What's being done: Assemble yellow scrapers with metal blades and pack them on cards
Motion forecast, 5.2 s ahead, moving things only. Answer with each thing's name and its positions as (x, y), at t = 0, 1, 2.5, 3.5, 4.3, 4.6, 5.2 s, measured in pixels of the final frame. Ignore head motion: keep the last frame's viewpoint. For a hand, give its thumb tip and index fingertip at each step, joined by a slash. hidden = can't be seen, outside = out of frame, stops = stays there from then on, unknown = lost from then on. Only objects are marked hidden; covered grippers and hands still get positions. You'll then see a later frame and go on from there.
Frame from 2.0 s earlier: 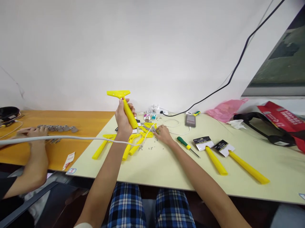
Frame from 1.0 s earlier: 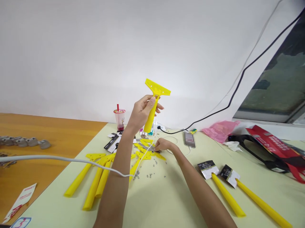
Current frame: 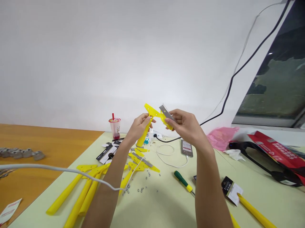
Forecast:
yellow scraper handle: (147, 125) (140, 126) (133, 116) (132, 121) (135, 122) (141, 124) (150, 125)
yellow clamp plate: (166, 122) (154, 124) (144, 118) (143, 123) (142, 128) (144, 128) (159, 122)
metal scraper blade: (166, 113) (156, 117) (157, 194) hidden (146, 127) (150, 126) (161, 120)
left hand: (154, 116)/(153, 120) (154, 112)/(149, 117) (147, 112)/(143, 112) (145, 116)/(141, 119) (148, 119)/(145, 122) (156, 119)/(151, 122) (163, 134)/(158, 130)
right hand: (164, 119)/(166, 120) (153, 121)/(158, 113) (172, 193)/(167, 180) unknown

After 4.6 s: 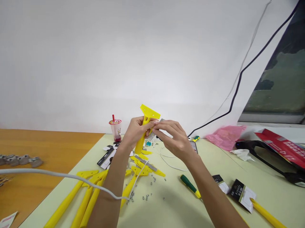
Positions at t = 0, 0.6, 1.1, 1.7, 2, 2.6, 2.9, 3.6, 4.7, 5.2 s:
yellow scraper handle: (145, 127) (155, 128) (157, 134) (156, 135) (157, 134) (154, 135) (158, 133) (157, 133) (154, 139) (150, 142)
yellow clamp plate: (149, 132) (165, 125) (166, 129) (165, 128) (164, 128) (164, 128) (163, 130) (163, 131) (165, 132) (163, 130)
metal scraper blade: (155, 129) (168, 122) (168, 126) (168, 132) (165, 131) (165, 129) (165, 130) (165, 130) (169, 132) (168, 127)
left hand: (162, 121)/(156, 124) (170, 137)/(163, 133) (173, 136)/(166, 141) (169, 134)/(163, 142) (169, 133)/(164, 142) (167, 134)/(162, 142) (168, 133)/(161, 145) (166, 134)/(160, 146) (169, 134)/(166, 137) (166, 133)/(167, 133)
right hand: (163, 132)/(150, 132) (166, 125)/(167, 121) (163, 126)/(168, 123) (163, 130)/(168, 125) (163, 131)/(166, 126) (163, 132)/(169, 125) (163, 133)/(169, 126) (164, 130)/(168, 125) (165, 130)/(169, 126) (166, 126)/(169, 125)

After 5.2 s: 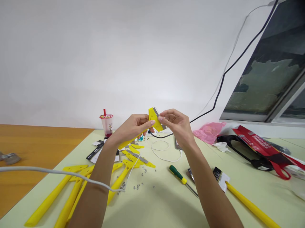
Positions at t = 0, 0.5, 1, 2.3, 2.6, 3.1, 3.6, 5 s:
yellow scraper handle: (142, 132) (143, 131) (143, 131) (143, 131) (138, 131) (137, 126) (137, 123) (135, 124)
yellow clamp plate: (155, 120) (155, 120) (155, 119) (156, 119) (152, 115) (146, 110) (145, 109) (143, 111)
metal scraper blade: (159, 118) (158, 115) (159, 117) (159, 116) (156, 112) (150, 107) (149, 106) (148, 110)
left hand: (158, 123)/(158, 124) (158, 123)/(158, 127) (158, 122)/(159, 126) (159, 122)/(159, 127) (158, 117)/(155, 122) (153, 109)/(152, 117) (147, 110)/(149, 116) (146, 111)/(149, 117)
right hand: (157, 116)/(160, 117) (157, 118)/(159, 116) (158, 116)/(160, 116) (157, 118)/(158, 118) (158, 116)/(158, 112) (149, 157)/(153, 152) (157, 199)/(153, 183) (150, 184)/(145, 184)

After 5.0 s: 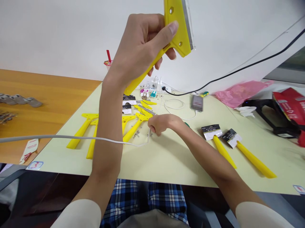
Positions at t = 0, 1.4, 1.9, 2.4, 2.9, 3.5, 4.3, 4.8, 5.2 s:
yellow scraper handle: (156, 59) (158, 64) (157, 72) (154, 78) (160, 88) (158, 101) (155, 103) stops
yellow clamp plate: (176, 25) (182, 29) (180, 41) (172, 57) (176, 82) (174, 99) (170, 102) stops
metal scraper blade: (187, 22) (191, 21) (188, 35) (178, 53) (180, 81) (177, 101) (174, 103) stops
left hand: (185, 22)/(181, 45) (199, 24)/(183, 52) (191, 40)/(178, 58) (181, 53)/(171, 67) (182, 84)/(174, 90) (180, 100)/(168, 104) (176, 104)/(164, 106) (177, 103)/(164, 106) (177, 103)/(164, 106)

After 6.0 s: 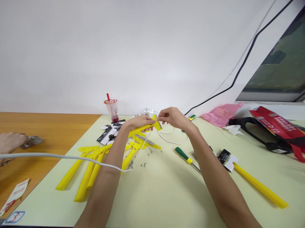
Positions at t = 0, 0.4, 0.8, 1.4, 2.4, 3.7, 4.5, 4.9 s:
yellow scraper handle: (144, 127) (143, 126) (144, 125) (144, 126) (159, 114) (145, 144) (135, 146) (138, 151)
yellow clamp plate: (157, 123) (155, 119) (155, 118) (156, 120) (169, 109) (151, 126) (137, 130) (143, 135)
metal scraper blade: (160, 124) (158, 117) (157, 116) (158, 118) hidden (152, 121) (137, 127) (143, 131)
left hand: (161, 124)/(153, 129) (160, 120)/(152, 125) (160, 121)/(153, 124) (161, 122)/(155, 124) (160, 114)/(171, 107) (149, 134)/(145, 128) (137, 134)/(132, 133) (142, 138)/(138, 135)
right hand: (158, 119)/(160, 122) (156, 120)/(157, 122) (156, 124)/(157, 117) (153, 121)/(154, 119) (167, 103)/(166, 105) (191, 133)/(188, 129) (160, 152)/(159, 153) (160, 146)/(158, 146)

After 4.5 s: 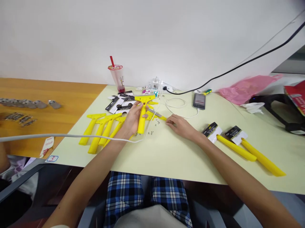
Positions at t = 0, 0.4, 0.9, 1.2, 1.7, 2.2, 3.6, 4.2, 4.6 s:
yellow scraper handle: (142, 115) (145, 120) (151, 132) (152, 133) (152, 134) (151, 134) (150, 124) (152, 127) (152, 127)
yellow clamp plate: (145, 99) (151, 105) (167, 122) (168, 123) (166, 123) (169, 126) (160, 108) (162, 114) (163, 114)
metal scraper blade: (145, 96) (151, 101) (169, 118) (171, 120) (169, 119) (171, 123) (163, 104) (164, 111) (165, 112)
left hand: (145, 103)/(140, 102) (150, 107)/(146, 105) (164, 123)/(162, 119) (166, 125)/(165, 122) (166, 126)/(164, 122) (166, 129)/(164, 123) (159, 114)/(155, 109) (163, 119)/(159, 114) (163, 120)/(159, 115)
right hand: (167, 124)/(166, 124) (168, 118)/(165, 118) (172, 115)/(170, 116) (172, 117)/(168, 118) (166, 121)/(166, 121) (166, 121)/(170, 118) (160, 125)/(159, 125) (168, 118)/(168, 118) (167, 118)/(169, 119)

